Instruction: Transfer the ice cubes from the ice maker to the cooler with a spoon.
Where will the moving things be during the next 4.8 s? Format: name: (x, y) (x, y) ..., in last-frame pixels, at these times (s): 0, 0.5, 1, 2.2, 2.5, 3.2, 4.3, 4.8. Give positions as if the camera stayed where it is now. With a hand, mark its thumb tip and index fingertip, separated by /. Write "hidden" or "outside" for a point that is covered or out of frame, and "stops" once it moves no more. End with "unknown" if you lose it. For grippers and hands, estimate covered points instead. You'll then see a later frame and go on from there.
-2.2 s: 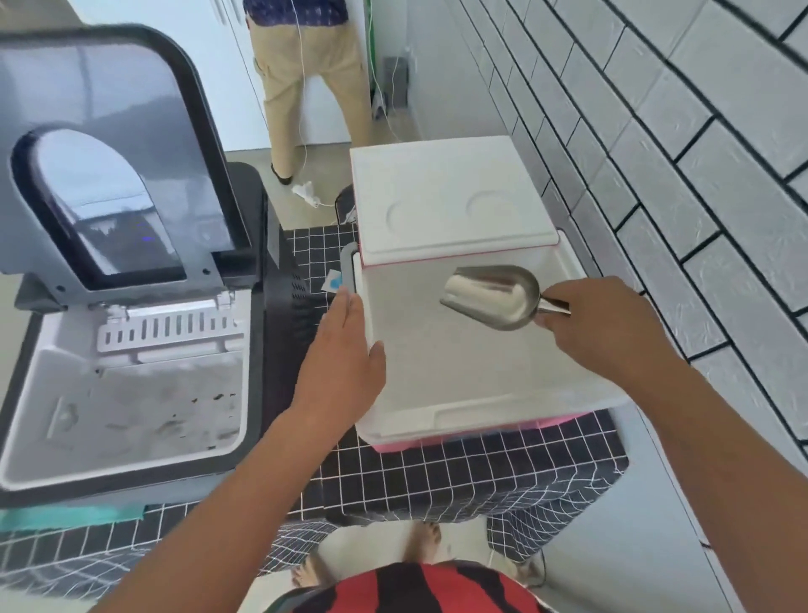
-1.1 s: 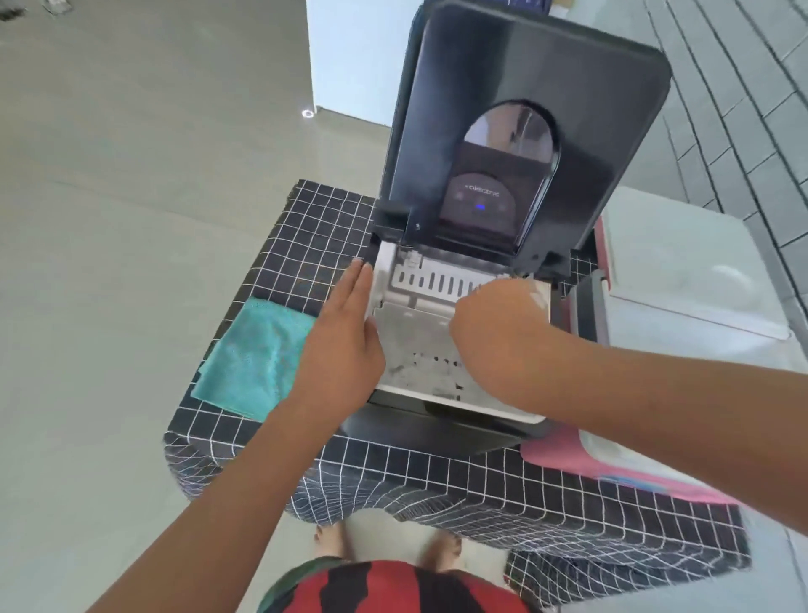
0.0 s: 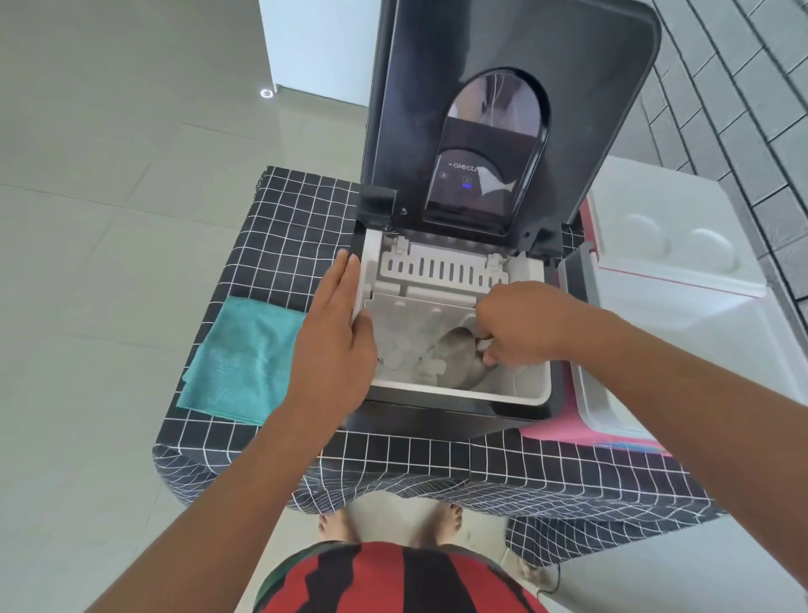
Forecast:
metal ice scoop: (460, 358) (436, 370) (428, 360) (426, 343) (435, 342) (481, 324) (728, 371) (668, 283)
scoopful of ice cubes: hidden hidden (413, 350) (408, 339) (415, 337) (457, 313) hidden hidden
left hand: (360, 310)/(352, 254) (360, 309)/(351, 254) (358, 310)/(352, 252) (354, 301)/(354, 256) (349, 302)/(352, 258) (357, 304)/(355, 259) (611, 326)/(600, 276) (462, 285)/(455, 240)
right hand: (484, 350)/(505, 347) (465, 370)/(494, 376) (463, 355)/(470, 356) (472, 356)/(478, 356) (483, 351)/(474, 349) (507, 345)/(512, 329) (769, 379)/(788, 387) (706, 323)/(739, 349)

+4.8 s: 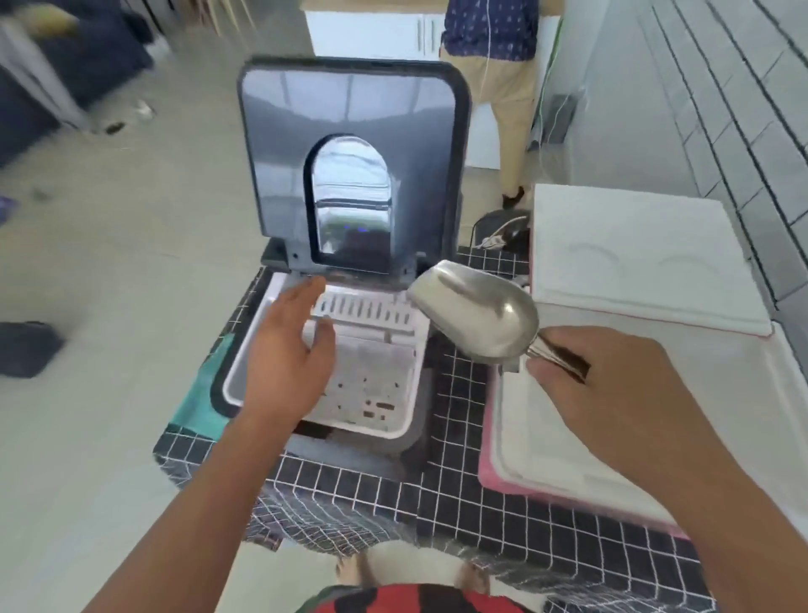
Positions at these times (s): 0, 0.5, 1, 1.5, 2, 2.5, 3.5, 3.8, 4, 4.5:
metal ice scoop: (486, 313) (336, 346) (329, 373) (324, 393) (324, 390) (328, 375) (321, 360) (322, 354) (324, 357) (358, 353)
scoopful of ice cubes: hidden hidden hidden hidden (314, 373) (313, 371) (306, 361) (307, 354) (310, 358) (347, 350)
left hand: (324, 318)/(319, 278) (262, 335)/(252, 280) (258, 335)/(252, 280) (260, 333)/(252, 280) (263, 330)/(252, 279) (262, 332)/(254, 279) (259, 327)/(251, 279) (244, 320)/(255, 285) stops
right hand: (534, 357)/(559, 386) (361, 344)/(360, 358) (340, 370)/(337, 383) (345, 394)/(366, 408) (343, 388)/(364, 402) (355, 376)/(363, 372) (356, 367)/(361, 367) (356, 365)/(365, 370) (356, 371)/(368, 373) (381, 377)/(398, 361)

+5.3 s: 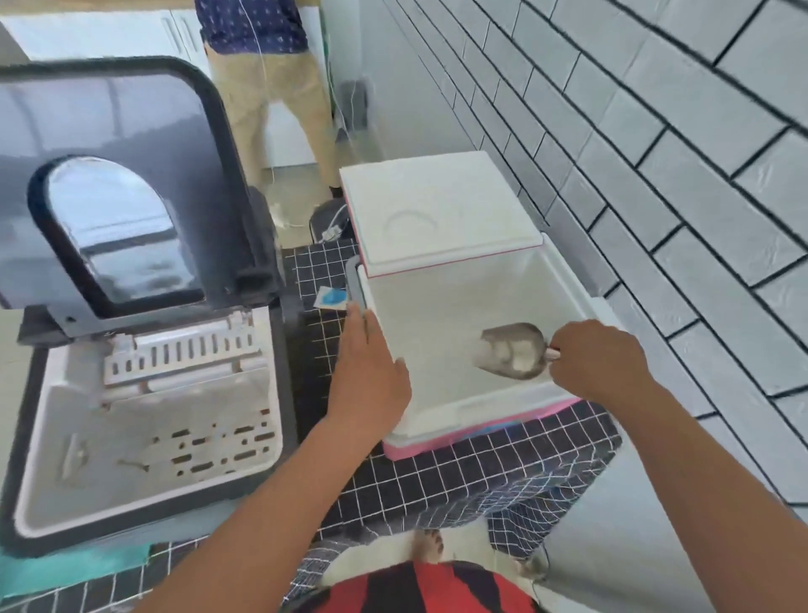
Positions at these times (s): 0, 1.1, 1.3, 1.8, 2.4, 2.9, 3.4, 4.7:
metal ice scoop: (516, 350) (184, 393) (192, 412) (152, 420) (174, 426) (172, 425) (155, 426) (137, 449)
left hand: (397, 351)/(357, 305) (48, 437)/(17, 376) (54, 433)/(17, 374) stops
right hand: (562, 358)/(562, 358) (241, 360)/(224, 371) (205, 390)/(212, 396) (203, 395)/(195, 410) (203, 429)/(195, 430) (205, 424)/(198, 439) (188, 424)/(173, 426) (166, 424)/(161, 410)

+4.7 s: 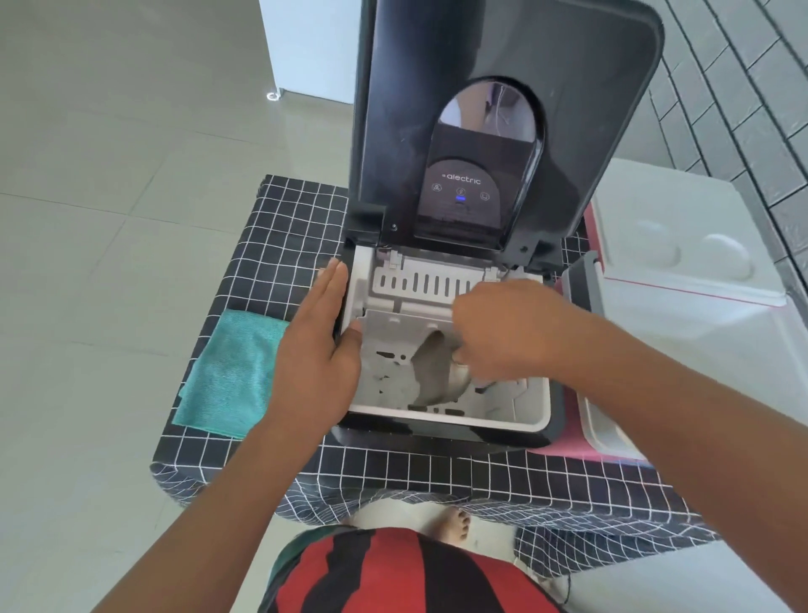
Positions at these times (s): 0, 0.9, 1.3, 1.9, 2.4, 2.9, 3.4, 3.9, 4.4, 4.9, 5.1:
metal ice scoop: (438, 369) (450, 379) (442, 378) (411, 388) (410, 373) (411, 362) (406, 360) (404, 358) (408, 361) (407, 361) (411, 355)
scoopful of ice cubes: hidden (394, 381) (394, 381) (383, 376) (394, 351) stops
right hand: (458, 356)/(485, 346) (477, 377)/(513, 368) (465, 370)/(493, 375) (429, 386)/(468, 399) (435, 373)/(466, 393) (439, 364)/(464, 371) (437, 365)/(451, 368) (449, 362)/(449, 365) (436, 367)/(447, 366) (447, 375)/(460, 379) (457, 370)/(462, 375)

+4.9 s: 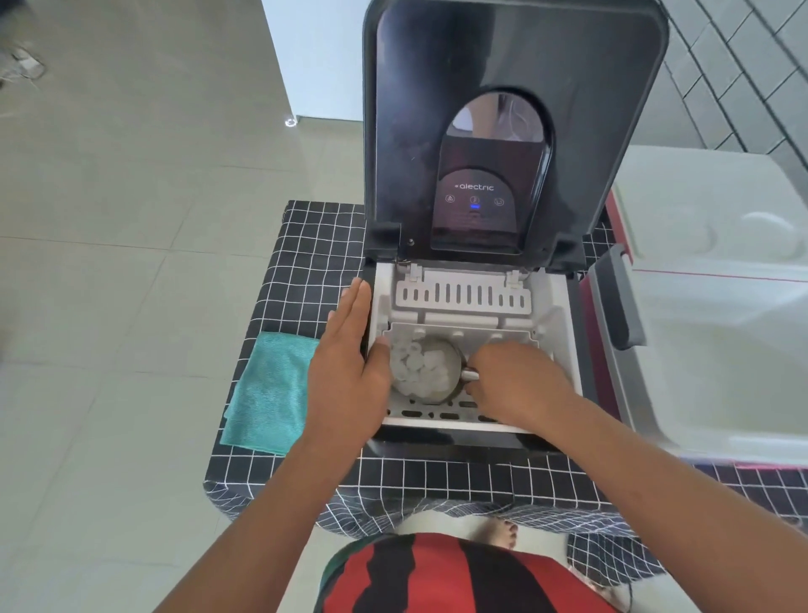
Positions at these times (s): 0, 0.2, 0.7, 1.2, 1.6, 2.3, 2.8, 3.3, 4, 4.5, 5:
metal ice scoop: (434, 370) (438, 365) (453, 347) (452, 336) (451, 317) (501, 316) (759, 363) (801, 383) (588, 311) (496, 357) (496, 362)
scoopful of ice cubes: (420, 369) (423, 365) (438, 353) (440, 340) (437, 320) (491, 317) (786, 362) hidden hidden hidden hidden
left hand: (380, 338)/(362, 281) (380, 335)/(363, 281) (365, 329)/(364, 282) (369, 328)/(368, 283) (366, 329)/(368, 285) (375, 331)/(379, 287) (679, 324)/(691, 285) (643, 357)/(648, 295) (393, 338)/(369, 290) (378, 340)/(357, 284) (381, 337)/(357, 283)
right hand: (476, 382)/(489, 385) (485, 377)/(491, 381) (504, 361)/(525, 371) (499, 354)/(520, 365) (500, 332)/(526, 348) (549, 344)/(569, 348) outside outside (641, 321)/(669, 332) (547, 354)/(526, 352) (553, 348)/(528, 347)

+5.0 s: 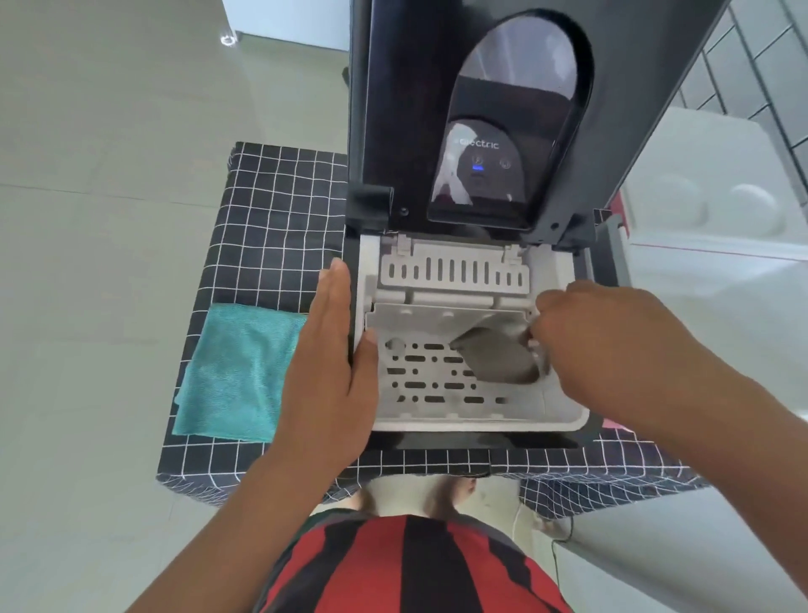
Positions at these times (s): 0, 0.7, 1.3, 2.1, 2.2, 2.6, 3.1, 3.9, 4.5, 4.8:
metal ice scoop: (499, 354) (448, 341) (477, 370) (420, 381) (424, 381) (424, 360) (422, 356) (416, 353) (447, 346) (470, 341)
small scoopful of ice cubes: hidden hidden hidden (382, 382) (385, 378) (389, 351) (390, 353) (387, 364) (418, 350) (460, 346)
left hand: (370, 328)/(340, 263) (369, 331)/(339, 264) (368, 330)/(342, 266) (367, 331)/(340, 267) (368, 331)/(340, 266) (369, 331)/(341, 265) (368, 331)/(340, 265) (369, 330)/(343, 267) (350, 328)/(342, 269) (355, 328)/(347, 267)
right hand: (566, 342)/(535, 338) (521, 362)/(481, 347) (551, 358)/(528, 360) (475, 381)/(479, 385) (478, 383)/(488, 393) (474, 377)/(475, 378) (476, 367)/(470, 365) (479, 365)/(464, 356) (515, 369)/(500, 354) (533, 368)/(525, 349)

